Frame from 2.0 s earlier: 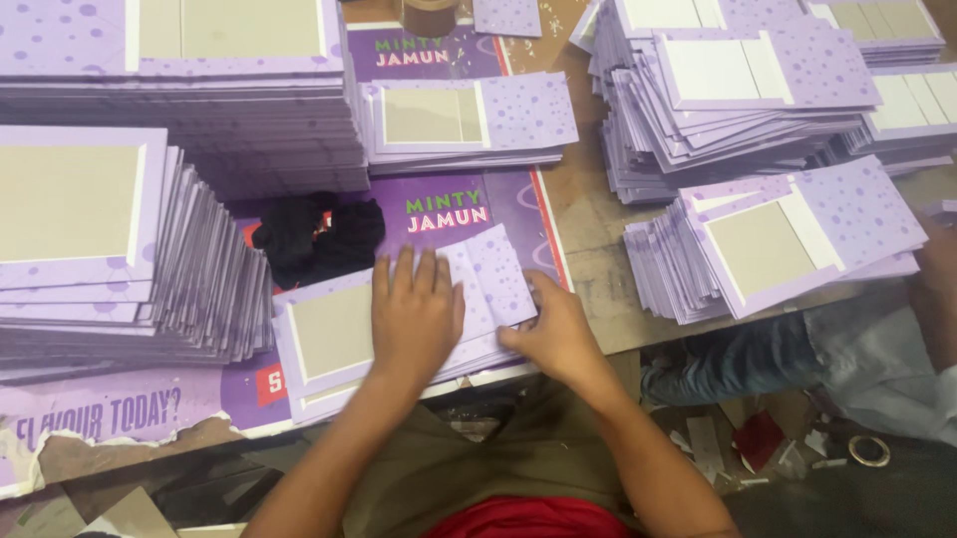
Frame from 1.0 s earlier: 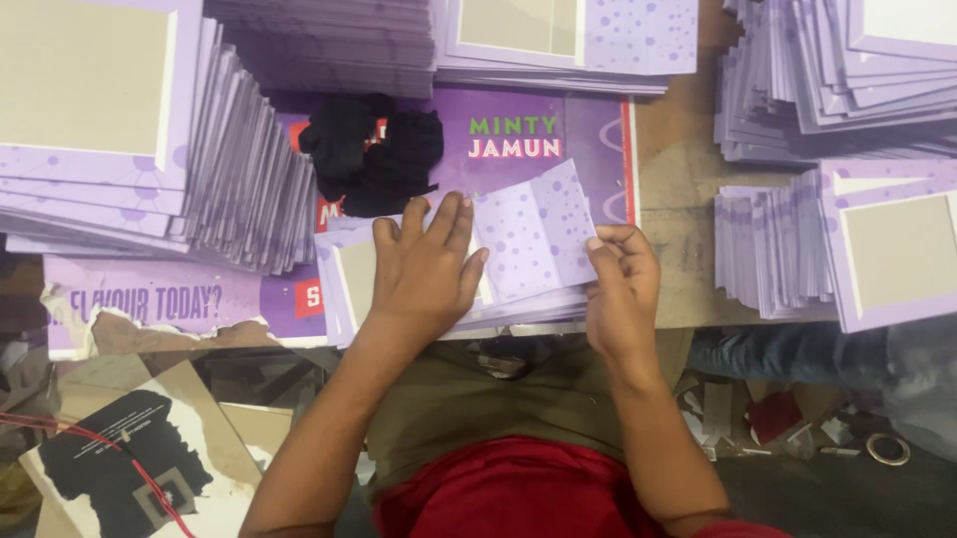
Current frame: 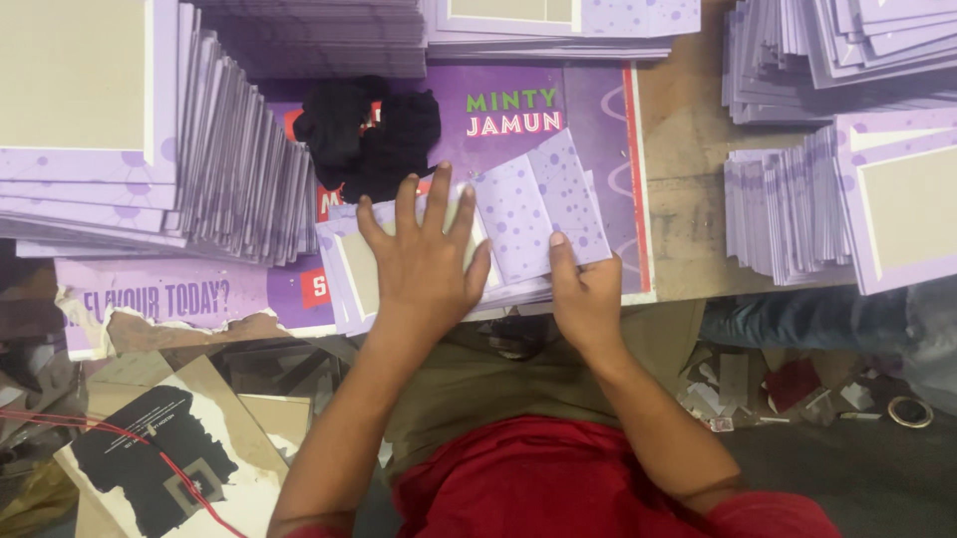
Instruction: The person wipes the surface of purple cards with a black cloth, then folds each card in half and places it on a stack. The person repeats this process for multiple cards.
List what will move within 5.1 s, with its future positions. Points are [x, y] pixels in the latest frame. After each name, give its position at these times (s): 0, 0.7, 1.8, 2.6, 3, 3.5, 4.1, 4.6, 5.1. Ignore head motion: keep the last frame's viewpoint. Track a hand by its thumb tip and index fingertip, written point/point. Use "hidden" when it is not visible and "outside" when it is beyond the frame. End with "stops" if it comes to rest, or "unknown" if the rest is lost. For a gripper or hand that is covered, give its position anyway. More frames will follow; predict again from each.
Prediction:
black cloth: [368, 138] [368, 138] [368, 138] [368, 138] [369, 120] [525, 161] [549, 240] [462, 396] [578, 533]
purple dotted card: [464, 236] [469, 245] [495, 240] [484, 263] [497, 282] [454, 243] [450, 235] [439, 314] [492, 333]
left hand: [485, 249]/[467, 196] [507, 313]/[504, 301] [493, 321]/[463, 209] [452, 297]/[462, 216] [396, 147]/[360, 81] [502, 201]/[533, 122] [562, 266]/[579, 228] [447, 402]/[437, 377] outside
right hand: [556, 239]/[544, 233] [560, 238]/[544, 241] [595, 248]/[577, 229] [584, 284]/[583, 255] [608, 253]/[603, 239] [581, 260]/[566, 290] [572, 263]/[563, 292] [604, 269]/[573, 262] [629, 299]/[643, 275]

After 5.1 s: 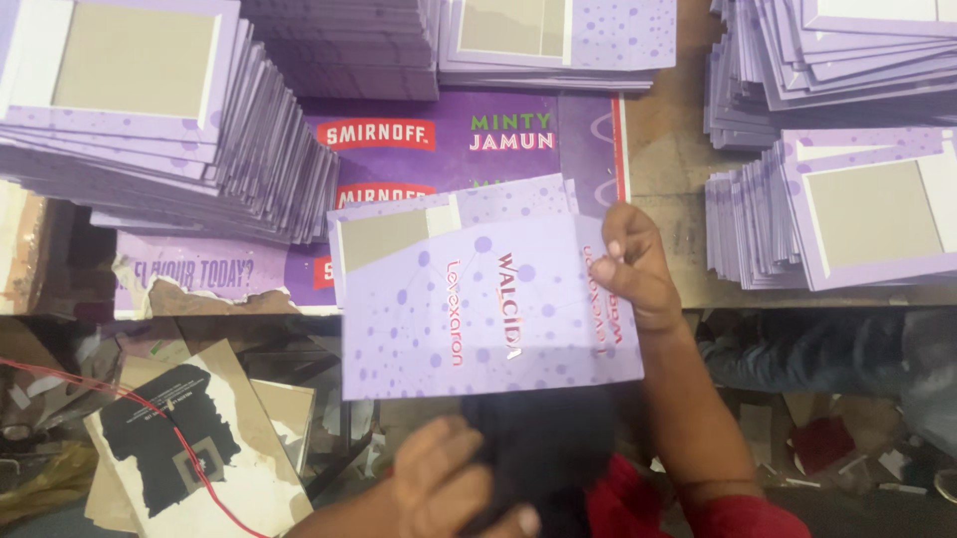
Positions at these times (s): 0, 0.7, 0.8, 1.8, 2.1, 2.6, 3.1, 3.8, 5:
black cloth: [538, 451] [450, 218] [375, 236] [573, 391] [569, 385] [568, 384] [566, 380] [567, 375] [445, 235]
purple dotted card: [490, 308] [459, 258] [456, 257] [538, 150] [516, 150] [500, 152] [681, 33] [577, 38] [547, 50]
left hand: [529, 501]/[528, 500] [483, 251]/[475, 222] [415, 260]/[398, 233] [571, 400]/[568, 382] [569, 392]/[561, 380] [564, 384]/[558, 372] [564, 378]/[560, 369] [565, 376]/[557, 372] [459, 255]/[425, 230]
right hand: [606, 272]/[622, 256] [557, 225]/[550, 216] [558, 221]/[552, 210] [658, 160]/[649, 154] [668, 187]/[650, 228] [566, 177]/[610, 166] [757, 89]/[819, 51] [665, 43]/[685, 40] [546, 206]/[555, 186]

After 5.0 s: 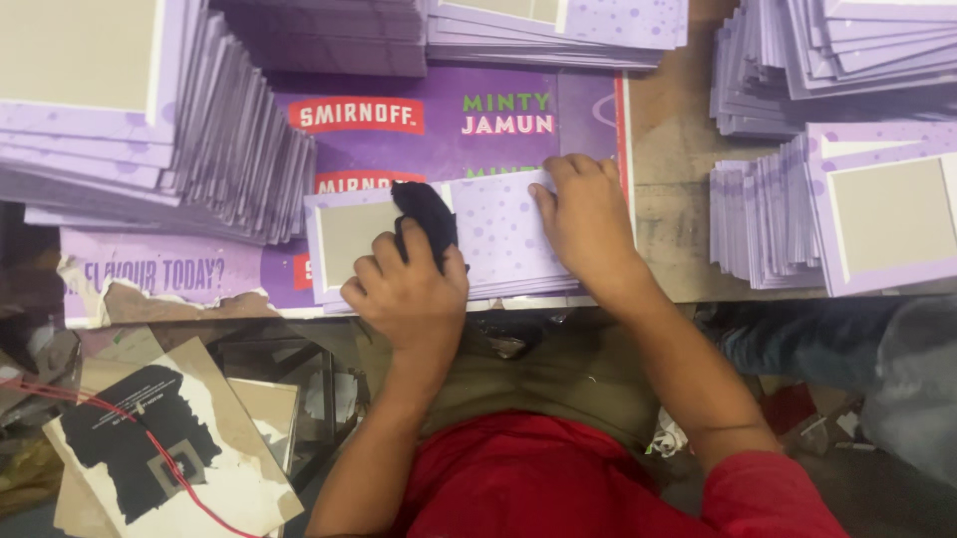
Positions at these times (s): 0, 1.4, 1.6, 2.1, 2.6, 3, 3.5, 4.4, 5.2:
black cloth: [426, 224] [519, 240] [525, 270] [437, 50] [371, 111] stops
purple dotted card: [452, 235] [460, 246] [461, 245] [446, 243] [467, 243] [459, 244] [470, 243] [462, 242] [459, 232]
left hand: [444, 248]/[405, 222] [552, 212]/[541, 185] [565, 290]/[553, 255] [432, 136]/[401, 66] [496, 211]/[468, 143] [543, 252]/[527, 203] [496, 247]/[481, 209] [543, 258]/[503, 180] [549, 267]/[509, 176]
right hand: [537, 190]/[546, 167] [569, 193]/[558, 184] [570, 192]/[563, 187] [581, 202]/[592, 158] [582, 188]/[598, 158] [551, 242]/[568, 170] [574, 241]/[577, 199] [570, 229]/[590, 166] [559, 246]/[592, 179]

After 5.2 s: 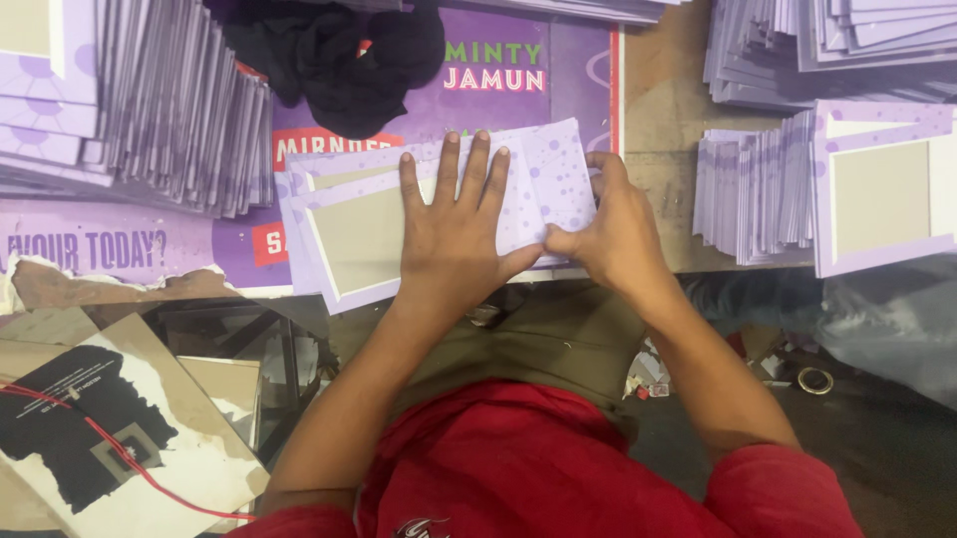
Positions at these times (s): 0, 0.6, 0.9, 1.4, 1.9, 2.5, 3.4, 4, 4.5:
left hand: [539, 253]/[501, 152] [536, 261]/[497, 155] [539, 262]/[498, 154] [539, 247]/[498, 151] [536, 254]/[498, 150] [539, 260]/[502, 152] [442, 166]/[438, 135] [470, 188]/[461, 159] [457, 142]/[447, 115]
right hand: [548, 230]/[587, 160] [530, 148]/[561, 120] [529, 149]/[555, 115] [546, 239]/[586, 181] [547, 242]/[575, 181] [530, 147]/[566, 120] [542, 171]/[562, 142] [528, 182]/[542, 148] [523, 186]/[540, 153]

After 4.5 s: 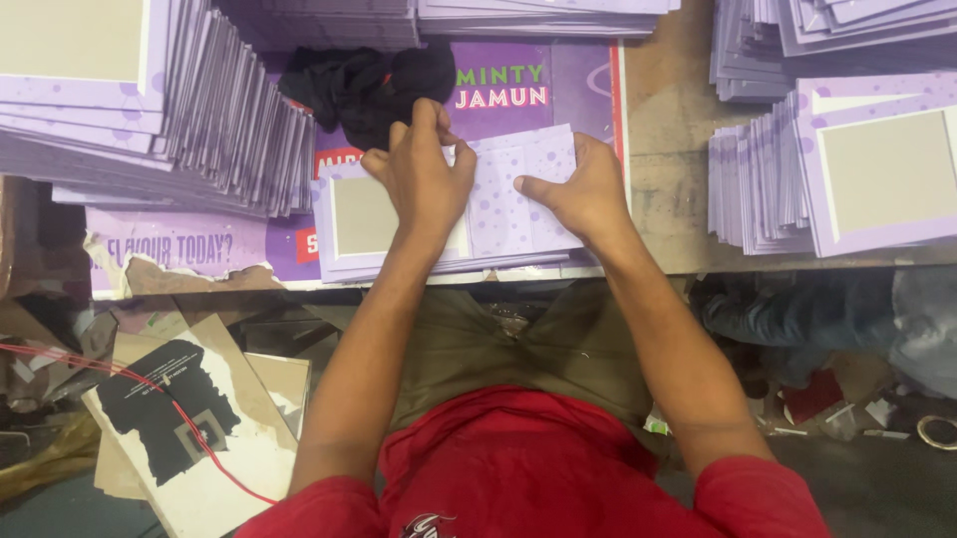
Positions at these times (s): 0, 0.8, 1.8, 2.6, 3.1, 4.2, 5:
purple dotted card: [452, 200] [455, 201] [457, 199] [439, 209] [424, 215] [450, 192] [476, 190]
left hand: [461, 150]/[448, 127] [464, 171]/[456, 166] [464, 188]/[463, 201] [470, 191]/[438, 145] [455, 165]/[426, 149] [386, 203]/[345, 175] [398, 208]/[356, 172]
right hand: [520, 184]/[535, 155] [519, 184]/[532, 154] [518, 183]/[537, 155] [458, 233]/[471, 137] [501, 217]/[503, 190] [569, 200]/[560, 186] [567, 209]/[562, 186]

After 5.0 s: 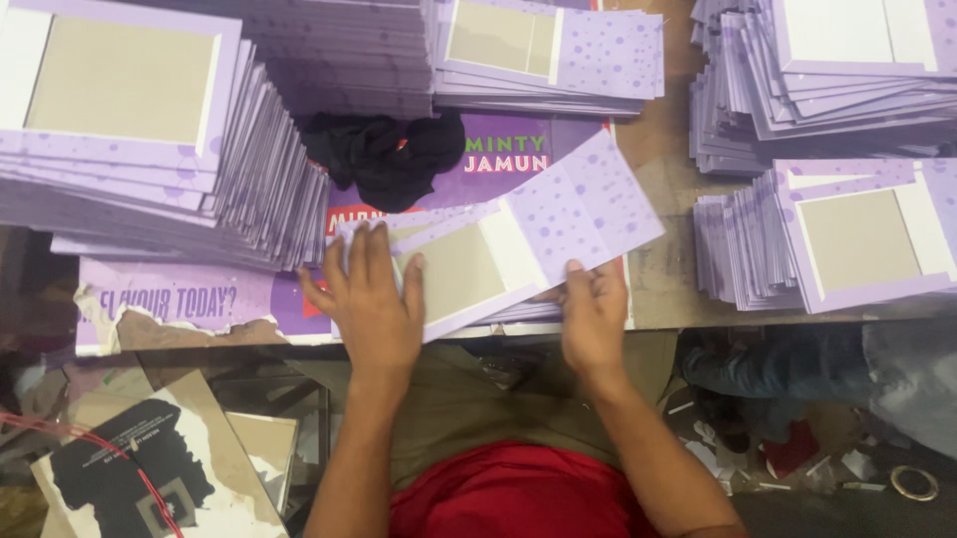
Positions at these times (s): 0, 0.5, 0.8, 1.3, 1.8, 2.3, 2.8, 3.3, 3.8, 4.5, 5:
purple dotted card: [511, 247] [588, 158] [586, 63] [543, 64] stops
purple dotted card: hidden [460, 265] [460, 265] [456, 252] [465, 254] [473, 254] [475, 254] stops
left hand: [416, 260]/[378, 227] [413, 228]/[395, 204] [445, 239]/[436, 222] [523, 287]/[477, 202] [542, 301]/[502, 204] [543, 305]/[509, 208] [546, 304]/[512, 207] [547, 300]/[514, 207] [550, 304]/[515, 207] [545, 300]/[511, 209] [498, 244]/[463, 186]
right hand: [571, 262]/[565, 242] [640, 185]/[639, 165] [621, 91]/[631, 81] [562, 196]/[578, 185] [541, 222]/[564, 179] [547, 244]/[566, 199] [560, 223]/[568, 212] [553, 216]/[563, 218] [553, 248]/[564, 216] [555, 284]/[584, 248] [567, 271]/[573, 234]

